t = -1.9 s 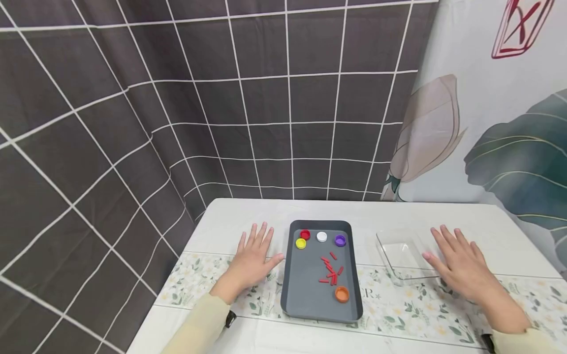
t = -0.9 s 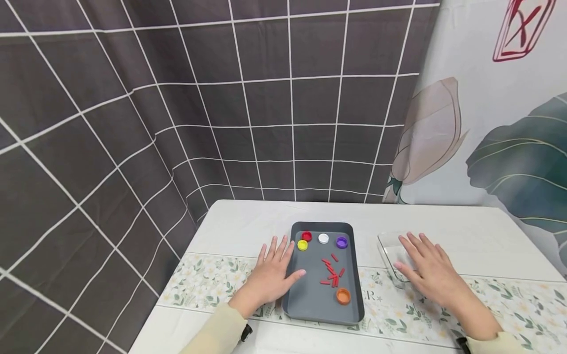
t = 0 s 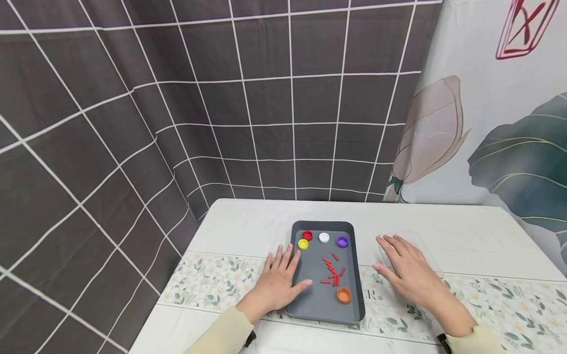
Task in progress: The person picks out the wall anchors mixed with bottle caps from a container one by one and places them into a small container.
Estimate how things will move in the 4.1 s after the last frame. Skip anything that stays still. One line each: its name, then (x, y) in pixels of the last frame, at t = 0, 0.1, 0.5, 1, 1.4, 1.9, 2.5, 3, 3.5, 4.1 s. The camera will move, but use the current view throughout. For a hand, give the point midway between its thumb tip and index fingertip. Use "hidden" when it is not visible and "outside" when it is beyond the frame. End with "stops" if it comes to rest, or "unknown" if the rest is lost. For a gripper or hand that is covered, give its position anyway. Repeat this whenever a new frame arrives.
right hand: (380, 252) (377, 252) (365, 255) (353, 261) (350, 266) (347, 275) stops

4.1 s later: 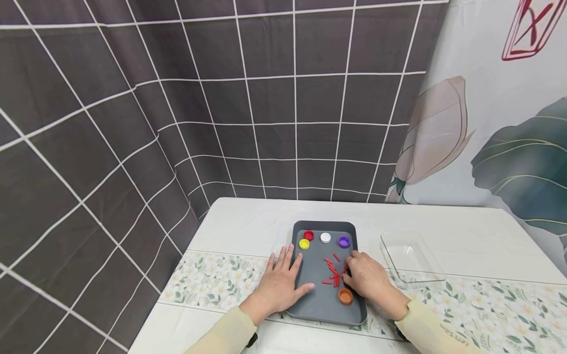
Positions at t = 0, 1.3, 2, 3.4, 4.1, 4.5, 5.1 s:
red plastic wall anchor: (345, 270) (348, 260) (373, 243) (402, 251) stops
right hand: (352, 277) (354, 263) (379, 247) (421, 236) (377, 243) (361, 247) (349, 252)

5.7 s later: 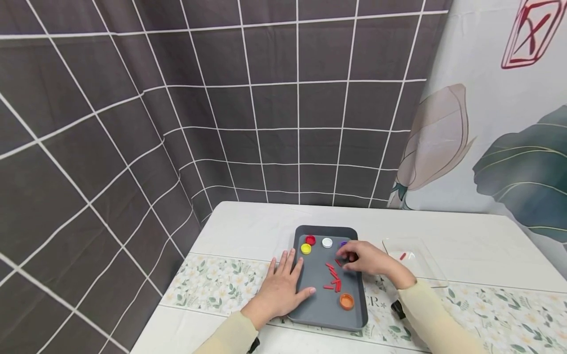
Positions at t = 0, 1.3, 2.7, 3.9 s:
red plastic wall anchor: (338, 263) (338, 262) (356, 251) (406, 249)
right hand: (344, 264) (342, 266) (360, 254) (412, 250)

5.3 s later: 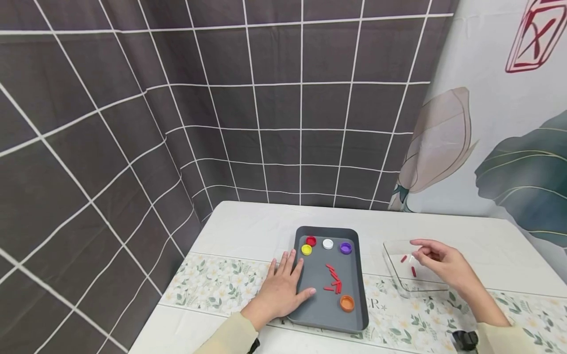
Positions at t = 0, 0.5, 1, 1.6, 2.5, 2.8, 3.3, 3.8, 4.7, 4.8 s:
red plastic wall anchor: (330, 267) (330, 267) (330, 267) (330, 267) (330, 267) (330, 267) (332, 268) (335, 267) (338, 255) (339, 254)
right hand: (418, 249) (385, 249) (361, 254) (345, 264) (335, 269) (335, 271) (336, 272) (339, 272) (343, 259) (344, 258)

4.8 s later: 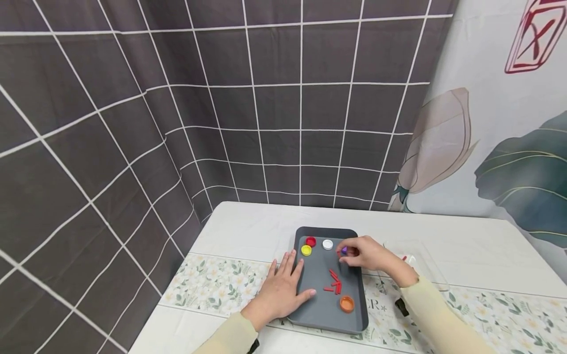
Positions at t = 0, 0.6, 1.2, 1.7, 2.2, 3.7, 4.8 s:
red plastic wall anchor: (338, 255) (353, 247) (374, 247) (390, 249) (404, 249) hidden hidden
right hand: (344, 259) (357, 251) (379, 251) (395, 252) (410, 251) (384, 251) (344, 270)

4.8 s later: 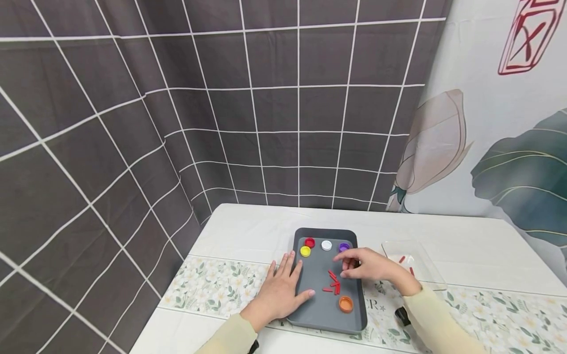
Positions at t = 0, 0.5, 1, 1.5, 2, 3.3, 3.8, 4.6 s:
red plastic wall anchor: (332, 274) (332, 274) (332, 274) (332, 274) (333, 273) (359, 250) (390, 249) (409, 257)
right hand: (342, 270) (338, 275) (335, 277) (336, 277) (337, 278) (364, 254) (395, 252) (415, 258)

